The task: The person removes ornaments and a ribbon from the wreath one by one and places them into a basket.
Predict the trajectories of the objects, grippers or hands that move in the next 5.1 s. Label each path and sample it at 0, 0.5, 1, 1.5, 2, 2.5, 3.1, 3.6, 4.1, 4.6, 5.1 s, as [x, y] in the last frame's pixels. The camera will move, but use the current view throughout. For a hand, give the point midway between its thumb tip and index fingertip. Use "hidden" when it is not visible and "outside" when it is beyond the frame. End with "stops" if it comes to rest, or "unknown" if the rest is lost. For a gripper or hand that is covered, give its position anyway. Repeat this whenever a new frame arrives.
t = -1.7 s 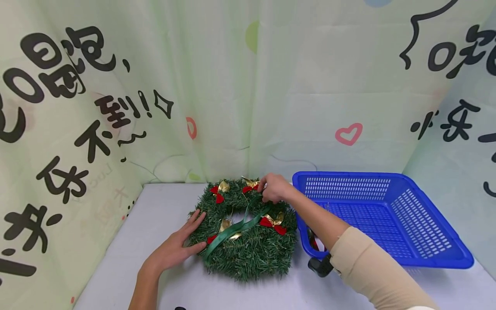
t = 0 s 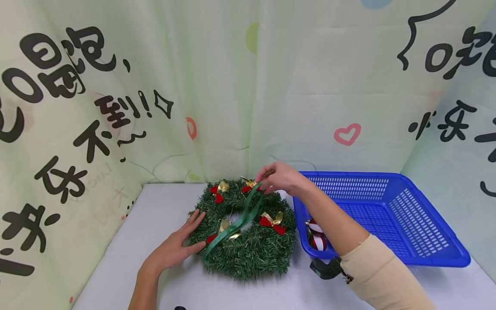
green satin ribbon: [243, 219] [245, 212] [250, 205] [263, 196] [282, 196] [293, 183] [310, 178] [322, 175] [331, 164] [337, 165] [333, 173]
right hand: [265, 185] [270, 178] [276, 172] [289, 162] [303, 152] [319, 142] [331, 138] [347, 129] [359, 118] [365, 117] [352, 129]

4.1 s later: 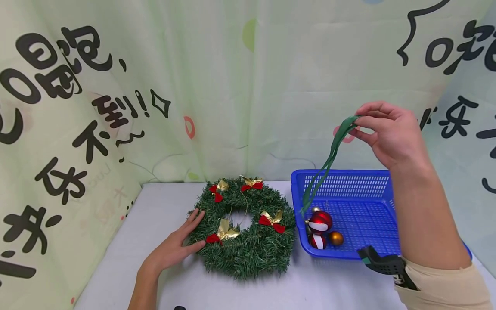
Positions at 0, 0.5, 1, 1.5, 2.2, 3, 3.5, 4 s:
green satin ribbon: [329, 163] [336, 163] [332, 171] [329, 183] [320, 195] [316, 206] [313, 213] [314, 215]
right hand: [358, 115] [364, 114] [351, 127] [342, 144] [326, 169] [323, 193] [322, 208] [323, 222]

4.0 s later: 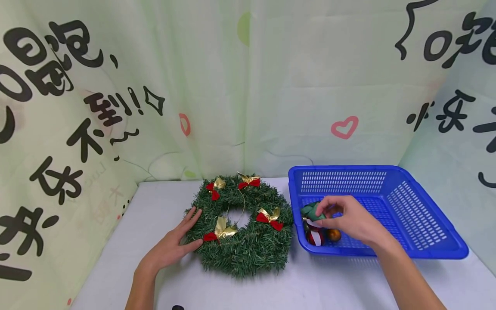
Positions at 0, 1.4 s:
right hand: [321, 219] [333, 233]

